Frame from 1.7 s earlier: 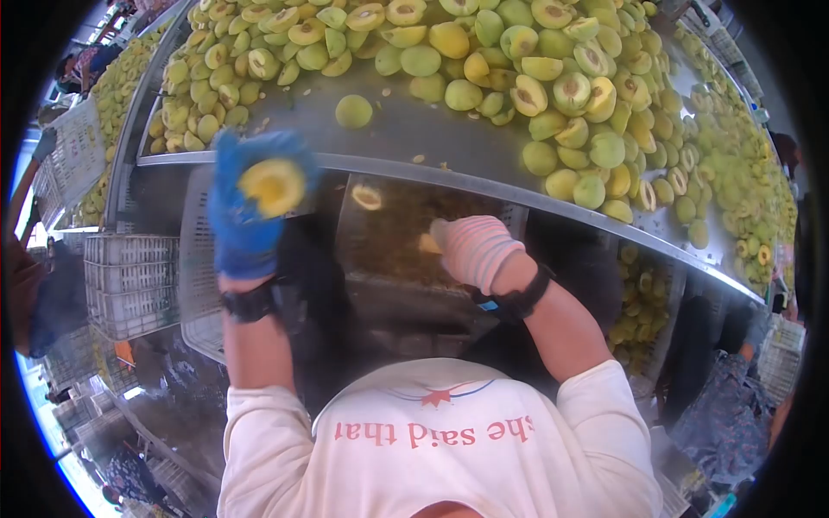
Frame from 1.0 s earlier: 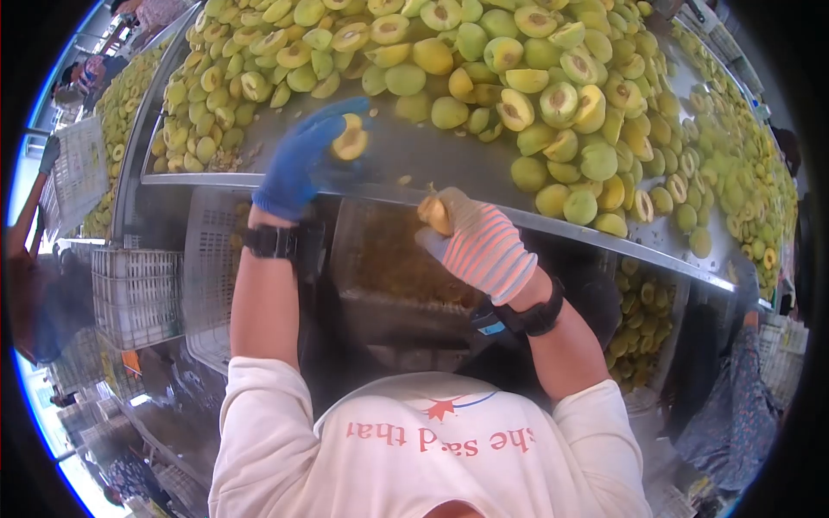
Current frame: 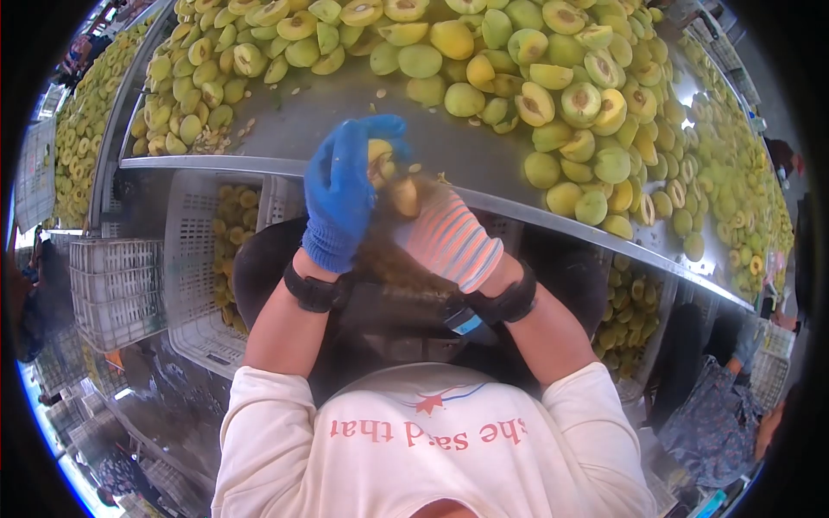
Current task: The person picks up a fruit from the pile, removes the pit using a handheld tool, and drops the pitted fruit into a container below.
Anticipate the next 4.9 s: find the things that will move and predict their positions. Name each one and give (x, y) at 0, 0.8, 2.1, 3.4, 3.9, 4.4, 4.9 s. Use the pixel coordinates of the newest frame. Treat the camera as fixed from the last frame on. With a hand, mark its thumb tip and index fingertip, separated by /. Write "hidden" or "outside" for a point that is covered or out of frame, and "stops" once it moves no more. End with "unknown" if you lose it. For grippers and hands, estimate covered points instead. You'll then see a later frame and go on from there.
wooden-handled pitting tool: (403, 193) (399, 201) (400, 200) (400, 211) (396, 231) (437, 258) (413, 250)
green fruit half: (378, 161) (399, 160) (389, 166) (398, 181) (402, 199) hidden hidden
left hand: (385, 150)/(391, 127) (420, 165)/(420, 138) (366, 124)/(408, 141) (407, 124)/(425, 169) (409, 170)/(432, 163) (169, 206)/(178, 206) (181, 134)/(171, 135)
right hand: (392, 218)/(384, 208) (387, 223)/(391, 200) (383, 228)/(374, 208) (373, 251)/(376, 249) (383, 266)/(391, 270) (448, 279)/(453, 259) (412, 274)/(425, 249)

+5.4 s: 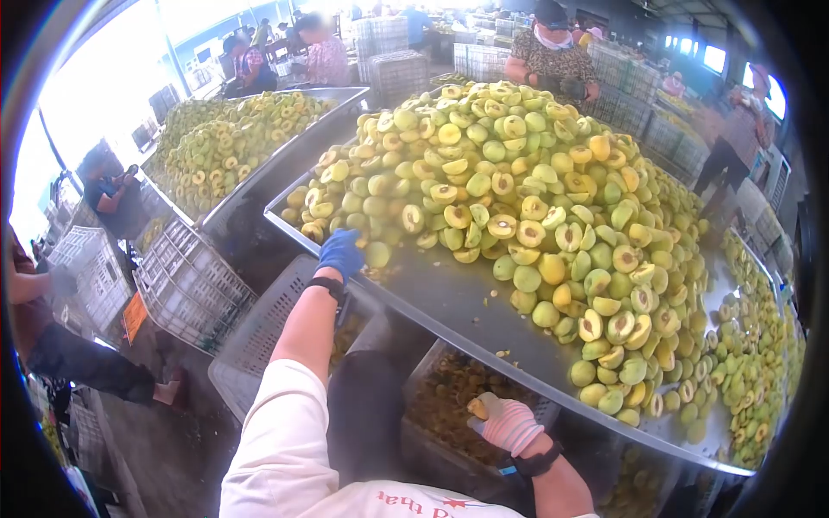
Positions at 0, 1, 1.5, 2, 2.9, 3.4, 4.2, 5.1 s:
wooden-handled pitting tool: (477, 407) (550, 342) (508, 345) (498, 358) (480, 354) (486, 357) (494, 398) (487, 385)
yellow-green fruit half: (359, 241) (513, 340) (504, 340) (500, 339) (496, 336) (501, 340) (494, 355) hidden
green fruit half: (377, 255) (377, 255) (377, 255) (377, 255) (377, 255) (377, 255) (377, 255) (379, 232)
left hand: (357, 249)/(357, 234) (516, 340)/(533, 320) (509, 343)/(517, 327) (510, 331)/(514, 319) (498, 323)/(503, 320) (503, 326)/(510, 323) (493, 311)/(513, 336) (383, 239)/(386, 219)
right hand: (469, 421)/(482, 407) (529, 348)/(540, 340) (485, 356)/(496, 348) (492, 370)/(496, 363) (471, 372)/(472, 364) (475, 369)/(472, 362) (480, 421)/(479, 414) (476, 400)/(486, 384)

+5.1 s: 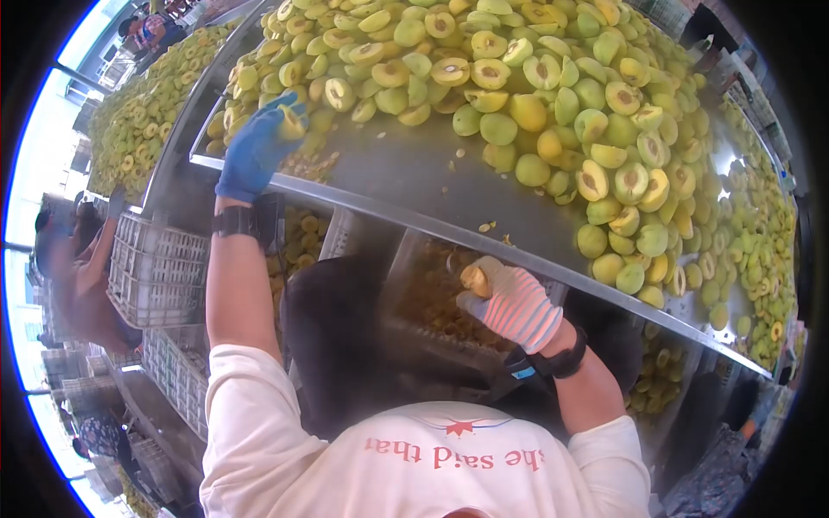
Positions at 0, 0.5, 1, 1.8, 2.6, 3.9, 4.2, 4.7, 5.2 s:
wooden-handled pitting tool: (473, 277) (496, 248) (476, 254) (477, 266) (474, 268) (453, 306) (455, 300) (486, 245) (492, 251)
green fruit half: (291, 123) (488, 225) (480, 233) (498, 242) (497, 239) hidden hidden hidden hidden
yellow-green fruit half: hidden (336, 152) (336, 152) (336, 152) (336, 152) hidden hidden (428, 186) (515, 224)
left hand: (294, 129)/(294, 105) (495, 205)/(501, 180) (479, 199)/(492, 197) (512, 201)/(514, 239) (502, 214)/(509, 207) (305, 135)/(291, 137) (325, 138)/(306, 130) (439, 183)/(430, 135) (519, 204)/(523, 193)
right hand: (462, 299)/(472, 275) (493, 263)/(502, 249) (483, 264)/(485, 253) (449, 291)/(442, 277) (451, 296)/(455, 294) (456, 320)/(468, 303) (456, 315)/(468, 296) (466, 263)/(474, 236) (470, 261)/(470, 245)

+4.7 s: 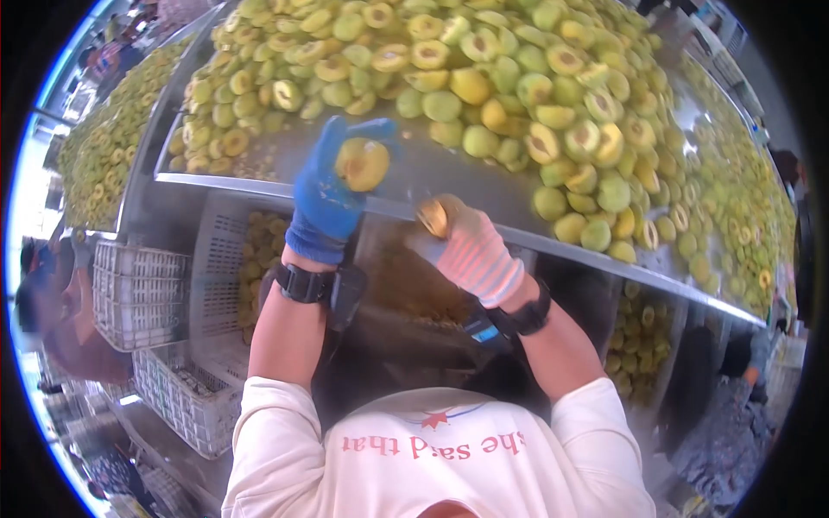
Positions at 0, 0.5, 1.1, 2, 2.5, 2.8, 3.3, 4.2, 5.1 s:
wooden-handled pitting tool: (433, 215) (443, 222) (449, 274) (412, 264) (419, 217) (450, 205) (424, 203) (416, 213) (410, 218)
yellow-green fruit half: (361, 163) (452, 187) (351, 200) hidden hidden hidden hidden hidden hidden
yellow fruit half: hidden hidden hidden (214, 158) (325, 152) (440, 181) (416, 175) (413, 189) (414, 189)
left hand: (377, 161)/(360, 115) (453, 168)/(460, 159) (353, 179)/(362, 160) (225, 158)/(207, 157) (334, 155)/(334, 125) (448, 178)/(445, 146) (412, 162)/(424, 151) (398, 159)/(425, 170) (409, 156)/(424, 155)
right hand: (415, 235)/(420, 209) (422, 235)/(420, 220) (455, 293)/(464, 272) (410, 278)/(422, 258) (396, 243)/(411, 217) (435, 216)/(445, 202) (423, 215)/(427, 207) (403, 227)/(404, 226) (400, 236)/(385, 232)

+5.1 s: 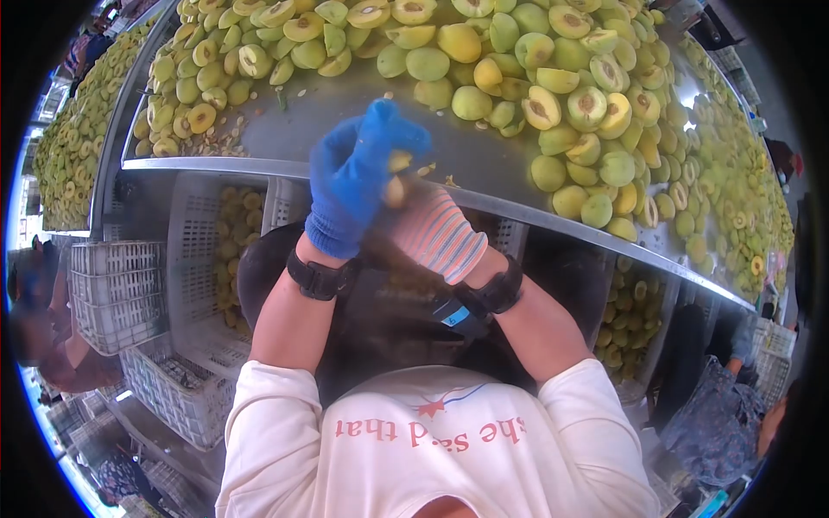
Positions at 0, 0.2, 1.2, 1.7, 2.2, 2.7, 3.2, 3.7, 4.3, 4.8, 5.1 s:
wooden-handled pitting tool: (394, 190) (388, 197) hidden hidden hidden (465, 244) (403, 233) (396, 206) (410, 193) (382, 221) (442, 256)
yellow fruit half: (399, 161) (376, 164) (406, 237) hidden hidden hidden hidden hidden hidden hidden hidden
golden fruit half: (201, 118) (201, 118) (201, 118) (201, 118) (201, 118) (201, 118) (203, 115) (225, 110) (383, 167) (370, 187) (373, 200)
left hand: (392, 121)/(410, 119) (380, 135)/(391, 104) (419, 239)/(425, 213) (444, 253)/(431, 249) (446, 245)/(449, 227) (318, 175)/(332, 154) (195, 109)/(183, 108) (213, 98)/(226, 84) (383, 144)/(386, 117) (345, 134)/(395, 156) (352, 147)/(404, 163)
right hand: (383, 212)/(365, 207) (370, 223)/(362, 201) (433, 254)/(429, 245) (474, 269)/(467, 260) (472, 265)/(467, 257) (480, 259)/(481, 247) (398, 243)/(409, 227) (375, 229)/(386, 204) (404, 210)/(398, 195) (376, 265)/(377, 263) (447, 271)/(447, 259)

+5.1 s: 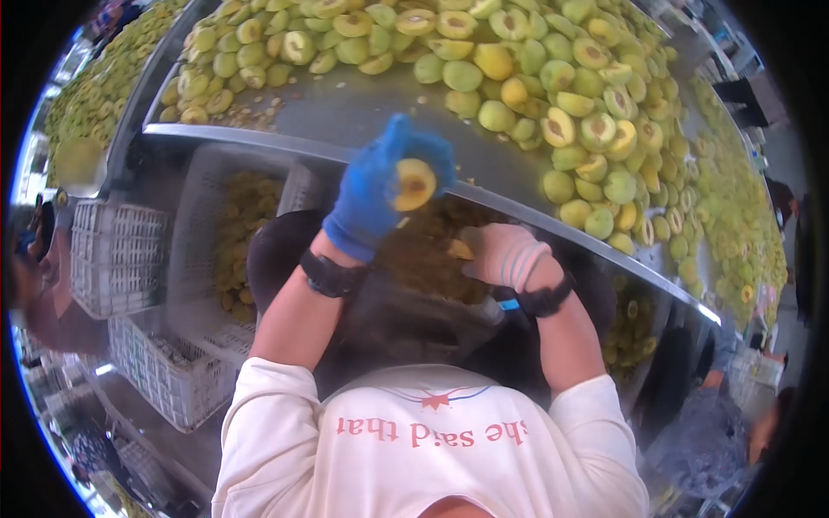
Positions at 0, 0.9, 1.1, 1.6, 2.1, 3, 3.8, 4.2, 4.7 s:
wooden-handled pitting tool: (460, 249) (440, 215) (439, 215) (445, 218) (444, 220) (482, 168) (449, 183) (437, 202) (439, 204)
yellow fruit half: hidden (194, 114) (201, 103) (247, 84) (262, 126) (463, 153) (439, 148) (437, 162) (438, 169)
left hand: (409, 131)/(445, 154) (191, 111)/(179, 101) (205, 112)/(192, 103) (243, 76)/(237, 78) (268, 115)/(268, 105) (477, 137)/(483, 116) (424, 113)/(447, 89) (448, 156)/(446, 92) (444, 126)/(463, 140)
right hand: (464, 262)/(463, 253) (437, 231)/(448, 210) (436, 230)/(445, 206) (440, 226)/(449, 211) (437, 229)/(445, 211) (457, 174)/(467, 162) (441, 195)/(454, 177) (427, 221)/(418, 197) (420, 248)/(407, 225)

